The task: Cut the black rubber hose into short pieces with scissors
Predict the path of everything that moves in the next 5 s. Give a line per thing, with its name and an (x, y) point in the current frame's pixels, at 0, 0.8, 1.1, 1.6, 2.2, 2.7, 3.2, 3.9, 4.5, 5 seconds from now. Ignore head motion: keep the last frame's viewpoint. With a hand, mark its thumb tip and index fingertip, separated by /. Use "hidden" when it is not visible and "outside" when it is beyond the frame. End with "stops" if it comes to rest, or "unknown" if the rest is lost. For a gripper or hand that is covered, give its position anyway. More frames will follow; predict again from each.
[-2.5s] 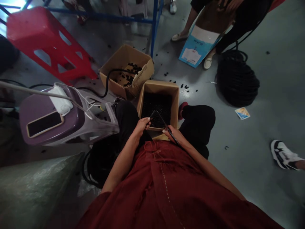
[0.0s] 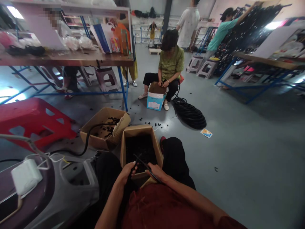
black scissors: (147, 167) (146, 167) (145, 167) (145, 167) (146, 167) (146, 166) (146, 167) (148, 158) (148, 154) (147, 159)
black rubber hose: (133, 170) (133, 168) (133, 168) (133, 167) (134, 167) (134, 167) (135, 167) (140, 166) (140, 169) (129, 162)
left hand: (137, 161)/(138, 164) (136, 162)/(137, 162) (135, 161)/(137, 164) (135, 161)/(138, 164) (136, 163)/(138, 165) (137, 162)/(137, 168) (137, 163)/(138, 167) (140, 165)/(141, 164) (141, 172)/(140, 168) (130, 164)/(131, 164)
right hand: (146, 172)/(147, 169) (143, 171)/(145, 170) (144, 173)/(146, 170) (144, 172)/(146, 169) (143, 171)/(145, 170) (144, 172)/(147, 170) (144, 172)/(148, 172) (144, 165)/(146, 161) (143, 162)/(145, 157) (144, 167)/(146, 162)

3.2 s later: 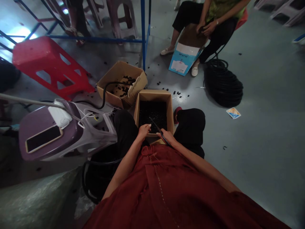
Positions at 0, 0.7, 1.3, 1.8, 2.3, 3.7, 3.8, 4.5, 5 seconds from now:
black scissors: (159, 130) (164, 122) (165, 119) (162, 123) (159, 131) stops
black rubber hose: (148, 128) (154, 128) (154, 130) (144, 122) (144, 125) (147, 128) stops
left hand: (151, 125)/(151, 129) (154, 127)/(154, 127) (154, 133)/(154, 129) (145, 124)/(145, 125) (147, 125)/(146, 126) (148, 124)/(151, 128) (148, 124)/(151, 128) (151, 128)/(151, 131) (151, 127)/(152, 130)
right hand: (156, 134)/(160, 134) (158, 128)/(160, 125) (158, 125)/(161, 121) (158, 130)/(161, 126) (157, 137)/(159, 131) (158, 136)/(158, 134) stops

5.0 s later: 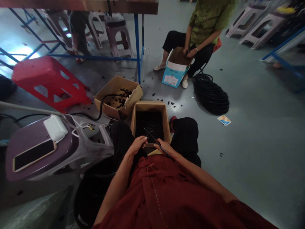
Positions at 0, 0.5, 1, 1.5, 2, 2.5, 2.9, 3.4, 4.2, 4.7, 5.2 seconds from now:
black scissors: (157, 141) (156, 141) (157, 142) (157, 142) (156, 141) (156, 141) (157, 142) (158, 136) (159, 132) (155, 142) (155, 142)
left hand: (148, 137)/(149, 140) (147, 137)/(149, 139) (148, 138)/(149, 139) (148, 137)/(149, 140) (148, 137)/(149, 140) (148, 137)/(149, 140) (148, 137)/(149, 140) (148, 140)/(149, 137) (147, 142)/(148, 140) (143, 136)/(143, 137) (146, 137)/(147, 139)
right hand: (155, 146)/(155, 144) (155, 146)/(155, 143) (154, 146)/(156, 145) (155, 146)/(156, 145) (155, 146)/(156, 145) (155, 146)/(157, 145) (155, 146)/(157, 146) (155, 140)/(157, 141) (154, 138)/(156, 135) (154, 149)/(156, 143) (154, 146)/(155, 144)

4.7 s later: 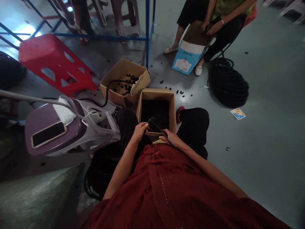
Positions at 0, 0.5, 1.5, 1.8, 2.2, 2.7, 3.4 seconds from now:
left hand: (150, 124)/(149, 125) (152, 125)/(153, 127) (153, 127)/(151, 127) (154, 128)/(153, 129) (154, 129)/(155, 130) (154, 128)/(154, 131) (154, 127)/(153, 128)

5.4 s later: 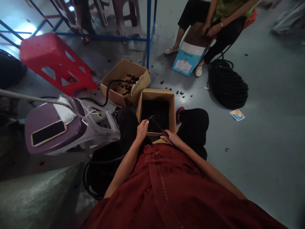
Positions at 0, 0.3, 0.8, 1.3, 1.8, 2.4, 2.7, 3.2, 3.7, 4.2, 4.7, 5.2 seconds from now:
black scissors: (163, 131) (162, 131) (162, 129) (163, 130) (162, 130) (163, 130) (163, 130) (163, 131) (163, 130) (163, 131) (163, 131) (165, 124)
black rubber hose: (147, 122) (149, 123) (151, 124) (152, 125) (151, 128) stops
left hand: (148, 122)/(150, 122) (150, 123)/(152, 123) (153, 124)/(155, 124) (155, 123)/(155, 127) (154, 123)/(156, 126) (155, 124)/(156, 127) (156, 125)/(155, 130) (154, 125)/(157, 127) (154, 125)/(155, 129) (153, 128)/(154, 130) (153, 128)/(154, 131) (155, 129)/(154, 124)
right hand: (161, 138)/(162, 133) (159, 137)/(161, 131) (159, 134)/(159, 130) (160, 134)/(161, 132) (161, 134)/(161, 133) (161, 133)/(161, 132) (161, 134)/(161, 133) (161, 135)/(162, 133) (161, 135)/(162, 133) (161, 136)/(162, 134) (160, 136)/(163, 135) (162, 129)/(163, 129)

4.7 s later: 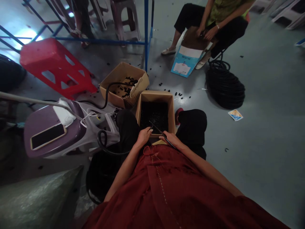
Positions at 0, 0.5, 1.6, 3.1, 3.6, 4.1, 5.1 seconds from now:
black scissors: (162, 132) (164, 126) (154, 122) (156, 100) (157, 107) (152, 95) (158, 93)
black rubber hose: (151, 128) (151, 129) (138, 140) hidden hidden hidden hidden
long black rubber hose: (106, 101) (106, 101) (106, 101) (106, 101) (107, 97) (119, 94) (135, 100)
left hand: (152, 130)/(153, 133) (154, 131)/(153, 126) (137, 148)/(137, 144) (120, 106)/(117, 104) (111, 95)/(108, 95) (123, 94)/(123, 94) (141, 101)/(140, 101)
right hand: (159, 138)/(162, 137) (161, 130)/(162, 131) (151, 130)/(152, 126) (152, 103)/(154, 103) (154, 108)/(154, 108) (149, 96)/(150, 99) (154, 91)/(155, 95)

